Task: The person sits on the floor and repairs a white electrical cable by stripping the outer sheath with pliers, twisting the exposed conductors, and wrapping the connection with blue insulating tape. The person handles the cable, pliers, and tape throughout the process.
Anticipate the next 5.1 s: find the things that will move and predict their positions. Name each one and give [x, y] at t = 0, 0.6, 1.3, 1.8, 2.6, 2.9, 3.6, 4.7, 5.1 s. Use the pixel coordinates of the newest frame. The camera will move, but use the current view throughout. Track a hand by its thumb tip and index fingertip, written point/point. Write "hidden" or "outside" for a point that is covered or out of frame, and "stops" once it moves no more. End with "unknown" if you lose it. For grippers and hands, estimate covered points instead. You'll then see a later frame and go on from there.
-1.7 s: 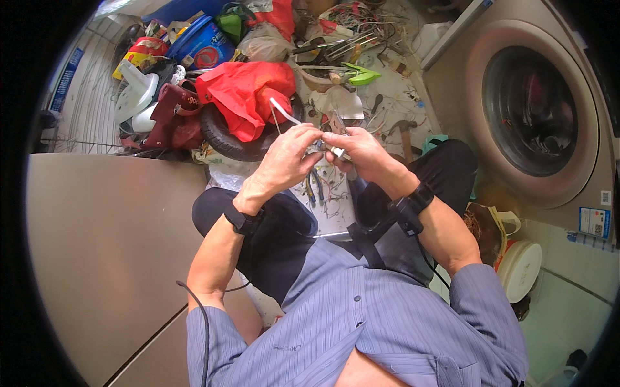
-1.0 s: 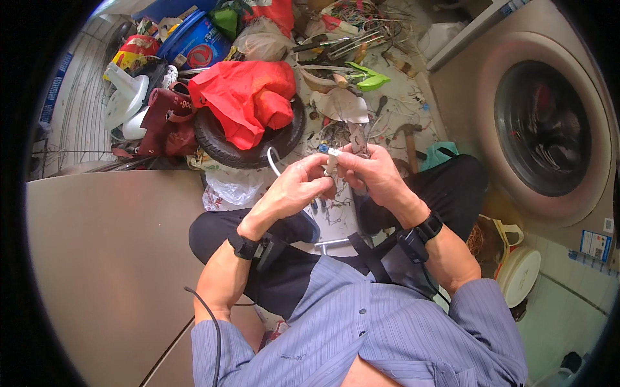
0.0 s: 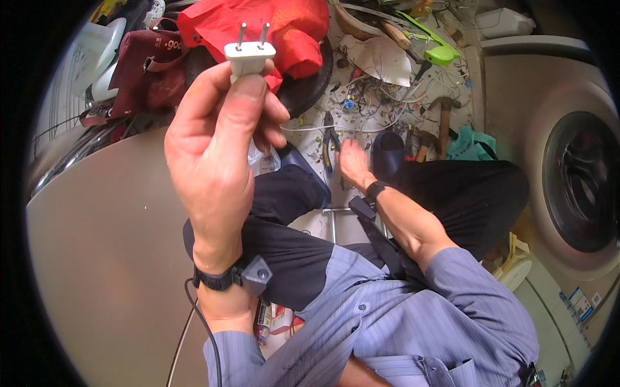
white electrical cable with plug: [300, 129] [282, 158] [304, 167] [355, 111] [371, 78] [353, 90] [358, 100] [349, 100] [355, 107]
pliers with blue and yellow handles: [329, 138] [342, 157] [473, 141] [449, 77] [430, 105] [400, 115] [398, 144] [422, 166] [429, 173]
left hand: [253, 80]/[268, 66] [269, 50]/[288, 43] [346, 63]/[356, 63] [363, 56]/[383, 49] [364, 76]/[373, 66] [335, 34]/[353, 75] [322, 32]/[378, 102] [342, 44]/[372, 82] [360, 57]/[386, 76]
right hand: [338, 152]/[348, 145] [354, 160]/[356, 160] [461, 151]/[429, 142] [435, 117]/[428, 107] [445, 131]/[452, 106] [419, 139]/[425, 114] [385, 192]/[384, 172] [413, 201]/[383, 195] [423, 202]/[386, 197]

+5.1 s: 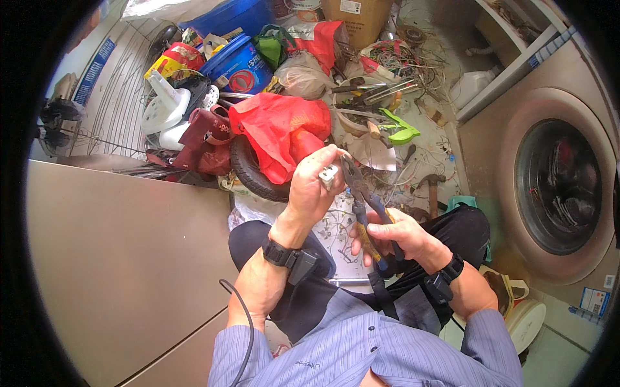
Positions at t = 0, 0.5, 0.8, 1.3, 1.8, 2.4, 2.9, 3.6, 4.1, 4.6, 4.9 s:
white electrical cable with plug: [327, 176] [335, 178] [343, 173] [341, 171] [336, 170] [344, 173] [353, 176] [362, 183] [342, 179] [341, 168] [345, 167]
pliers with blue and yellow handles: [366, 205] [384, 197] [407, 191] [383, 199] [371, 217] [369, 220] [375, 223] [381, 190] [380, 195] [383, 209] [373, 220]
left hand: [328, 147]/[343, 156] [335, 147]/[347, 159] [340, 144]/[353, 157] [337, 141]/[348, 154] [329, 136]/[348, 145] [339, 141]/[356, 146] [356, 193]/[371, 167] [370, 190]/[374, 176] [348, 186]/[353, 162] [327, 145]/[343, 144] [323, 141]/[332, 134]
right hand: [371, 228]/[353, 233] [383, 210]/[365, 218] [400, 202]/[384, 194] [380, 226]/[366, 220] [381, 250]/[364, 250] [379, 247]/[369, 253] [384, 256]/[368, 260] [378, 212]/[380, 215] [378, 217]/[372, 214] [383, 224]/[367, 225] [376, 236]/[359, 241]

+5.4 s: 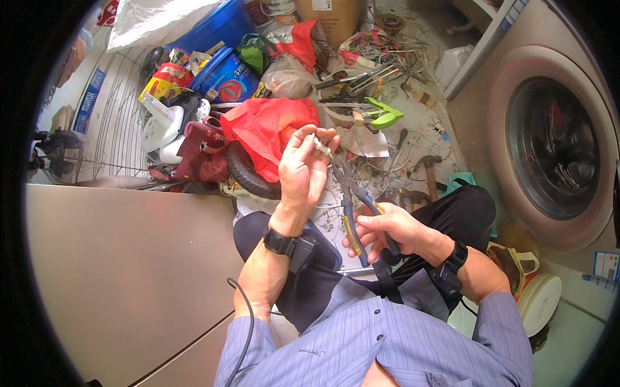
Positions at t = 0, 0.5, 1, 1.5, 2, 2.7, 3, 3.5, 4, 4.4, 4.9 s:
white electrical cable with plug: [325, 150] [324, 150] [326, 151] [318, 175] [333, 173] [341, 162] [350, 161] [350, 162] [365, 156] [321, 186] [327, 204]
pliers with blue and yellow handles: [355, 198] [354, 197] [355, 197] [362, 193] [360, 195] [366, 179] [365, 182] [361, 188] [375, 178] [360, 188] [356, 203]
left hand: [304, 137]/[312, 128] [306, 136]/[312, 127] [305, 136]/[312, 128] [310, 137]/[326, 141] [332, 148]/[347, 156] [340, 165]/[344, 169] [344, 174]/[347, 176] [342, 170]/[341, 172] [353, 168]/[354, 169] [320, 160]/[333, 164] [338, 177]/[355, 183]
right hand: [360, 218]/[348, 225] [359, 217]/[346, 223] [360, 218]/[346, 226] [378, 208]/[372, 190] [376, 210]/[370, 192] [374, 202]/[375, 194] [372, 201]/[372, 190] [362, 209]/[356, 197] [375, 201]/[374, 192] [364, 208]/[364, 197] [360, 223]/[358, 217]

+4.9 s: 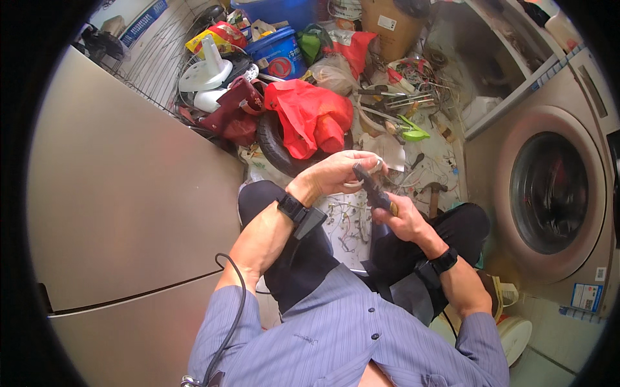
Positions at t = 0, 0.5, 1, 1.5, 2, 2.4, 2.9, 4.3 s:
white electrical cable with plug: [356, 182] [354, 188] [345, 175] [340, 172] [321, 206] [291, 147] [323, 140] [337, 149]
pliers with blue and yellow handles: [376, 193] [374, 199] [373, 184] [362, 182] [370, 172] [356, 181] [354, 168] [348, 249]
left hand: [375, 159]/[385, 172] [369, 162]/[376, 170] [356, 137]/[354, 147] [337, 145]/[335, 156] [310, 140]/[315, 152] [233, 85]/[242, 90] [298, 100]/[309, 108] [338, 101]/[350, 98]
right hand: [374, 212]/[373, 206] [373, 217]/[367, 217] [377, 199]/[377, 191] [363, 199]/[358, 196] [370, 190]/[371, 191] [360, 199]/[362, 196] [354, 190]/[354, 187] [356, 234]/[359, 233]

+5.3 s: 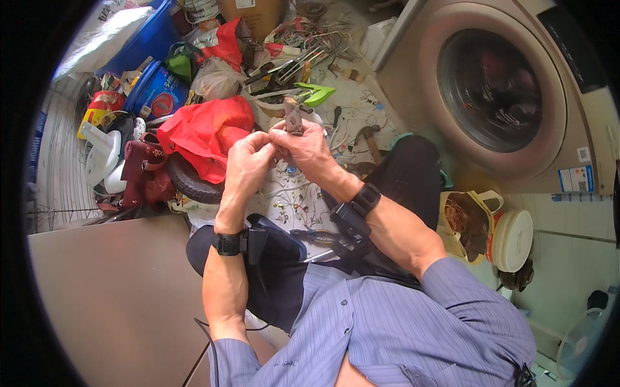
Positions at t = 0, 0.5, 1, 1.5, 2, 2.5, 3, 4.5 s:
white electrical cable with plug: [272, 138] [365, 139] [365, 150] [368, 155] [368, 156] [360, 170] [353, 181] [321, 136]
metal utility knife: [293, 122] [410, 91] [394, 137] [372, 165] [372, 164] [372, 163] [378, 161] [350, 128]
left hand: [277, 139]/[282, 144] [339, 175]/[340, 178] [352, 177]/[352, 185] [356, 178]/[356, 190] [358, 175]/[357, 185] [351, 189]/[349, 197] [342, 200]/[340, 206] [313, 145]/[312, 139]
right hand: [275, 130]/[275, 137] [388, 94]/[391, 102] [384, 127]/[382, 126] [375, 176]/[377, 157] [374, 174]/[377, 154] [374, 174]/[378, 153] [380, 172]/[383, 154] [328, 132]/[329, 145]

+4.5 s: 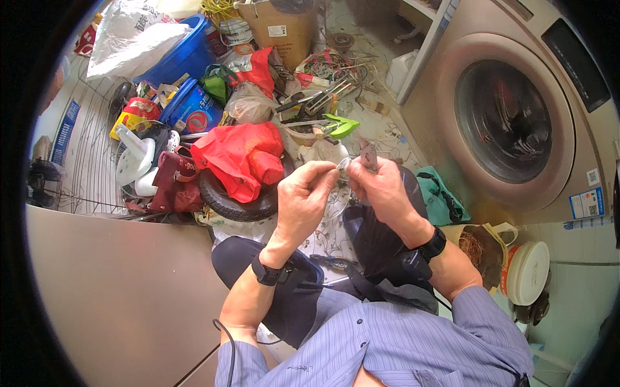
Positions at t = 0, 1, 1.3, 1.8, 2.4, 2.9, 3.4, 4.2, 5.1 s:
white electrical cable with plug: [342, 167] [330, 167] [330, 169] [333, 170] [327, 168] [324, 171] [325, 169] [334, 177] [306, 181]
metal utility knife: [368, 162] [357, 157] [360, 156] [360, 157] [353, 161] [345, 167] [351, 161] [361, 153] [331, 177]
left hand: [334, 175]/[334, 170] [319, 176]/[326, 183] [315, 176]/[325, 185] [319, 180]/[329, 190] [320, 178]/[321, 175] [318, 181]/[319, 177] [314, 173]/[317, 166] [315, 173]/[321, 176] [290, 170]/[297, 166]
right hand: [348, 164]/[349, 176] [336, 162]/[328, 164] [337, 164]/[329, 165] [338, 166]/[335, 170] [328, 172]/[327, 174] [326, 177]/[324, 179] [333, 172]/[332, 174] [353, 148]/[353, 152] [308, 189]/[306, 183]

